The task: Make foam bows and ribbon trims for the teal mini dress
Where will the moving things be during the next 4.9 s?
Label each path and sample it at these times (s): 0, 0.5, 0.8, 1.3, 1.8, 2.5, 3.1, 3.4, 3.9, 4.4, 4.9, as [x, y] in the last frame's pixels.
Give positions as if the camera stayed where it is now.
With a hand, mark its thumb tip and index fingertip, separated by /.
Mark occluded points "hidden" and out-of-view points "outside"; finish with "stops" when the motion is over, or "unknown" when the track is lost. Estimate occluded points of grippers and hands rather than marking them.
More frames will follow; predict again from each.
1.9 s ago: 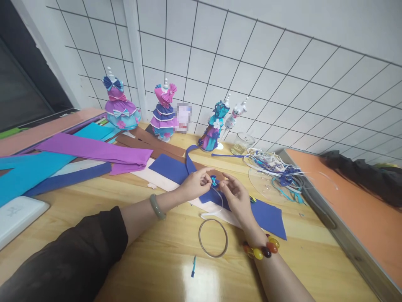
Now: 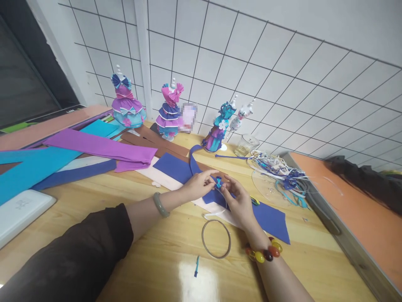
left hand: [214, 185]/[220, 173] [213, 184]/[219, 172] [216, 182]/[216, 169] [218, 188]/[220, 172] [219, 188]/[220, 173] [219, 186]/[219, 173] [217, 181]/[216, 170] [216, 184]/[217, 172] [216, 184]/[218, 172] [215, 181]/[215, 169] [215, 176]/[213, 170]
right hand: [223, 188]/[224, 176] [224, 188]/[225, 176] [221, 190]/[222, 177] [222, 188]/[218, 186] stops

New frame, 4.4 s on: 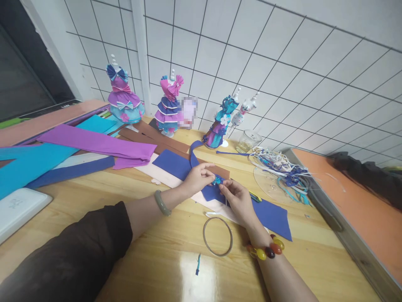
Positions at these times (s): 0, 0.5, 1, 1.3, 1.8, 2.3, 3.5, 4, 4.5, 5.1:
left hand: [217, 178]/[216, 166] [217, 173]/[215, 166] [221, 182]/[218, 169] [221, 185]/[221, 171] [221, 188]/[222, 173] [223, 187]/[222, 173] [220, 182]/[219, 168] [222, 186]/[222, 171] stops
right hand: [221, 186]/[221, 187] [224, 185]/[223, 185] [228, 182]/[224, 187] [226, 183]/[223, 185] [227, 182]/[224, 184] [227, 183]/[226, 181] [229, 182]/[227, 177] [227, 182]/[224, 185] stops

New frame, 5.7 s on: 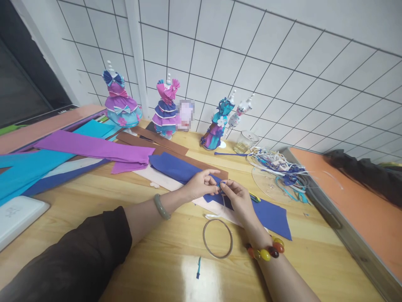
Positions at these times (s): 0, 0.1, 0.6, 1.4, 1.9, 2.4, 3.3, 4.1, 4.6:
left hand: [222, 190]/[221, 173] [222, 189]/[221, 174] [221, 187]/[220, 173] [219, 187]/[219, 171] [220, 188]/[220, 173] [220, 186]/[218, 172] [219, 183]/[216, 169] [219, 181]/[217, 168] [218, 187]/[218, 170]

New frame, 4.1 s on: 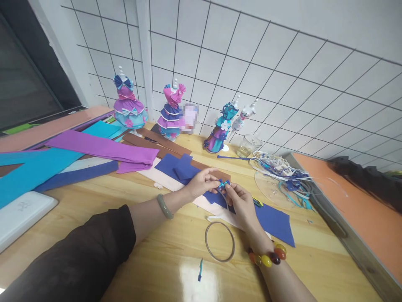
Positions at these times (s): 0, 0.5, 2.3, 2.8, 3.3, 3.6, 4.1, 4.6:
small teal and blue foam bow: [222, 185] [223, 187] [218, 152] [216, 151] stops
right hand: [227, 185]/[224, 192] [222, 189]/[220, 192] [220, 154]/[221, 155] [217, 153]/[218, 153] [216, 154]/[217, 154] [216, 155]/[217, 153] [216, 155]/[217, 154] [216, 151]/[216, 154]

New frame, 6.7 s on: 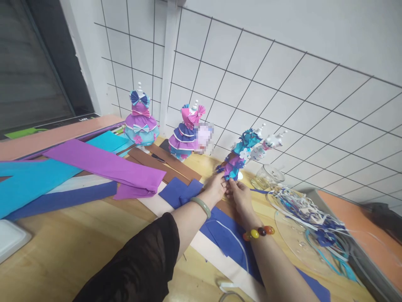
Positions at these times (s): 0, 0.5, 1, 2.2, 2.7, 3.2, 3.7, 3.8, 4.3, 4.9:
left hand: [226, 172]/[229, 175] [233, 177]/[229, 177] [227, 173]/[227, 175] [232, 178]/[228, 178] [230, 178]/[228, 176] [230, 177]/[225, 179] [233, 179]/[228, 177] [232, 180]/[228, 176] [229, 179]/[227, 175] [229, 183]/[228, 177]
right hand: [230, 179]/[230, 186] [233, 179]/[229, 185] [230, 177]/[229, 186] [230, 177]/[229, 185] [233, 178]/[229, 185] [230, 178]/[229, 186] [233, 179]/[229, 186] [233, 178]/[231, 184] [230, 178]/[230, 179] [263, 158]/[261, 156]

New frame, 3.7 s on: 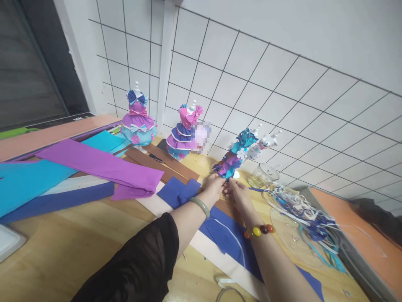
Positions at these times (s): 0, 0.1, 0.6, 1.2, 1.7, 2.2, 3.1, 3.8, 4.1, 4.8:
right hand: [230, 178]/[227, 185] [230, 177]/[228, 183] [228, 177]/[227, 178] [259, 158]/[257, 156] [259, 128]/[256, 128] [262, 127]/[261, 130] [263, 124]/[262, 129] [259, 127]/[259, 132] [259, 127]/[258, 131] [264, 129]/[262, 133]

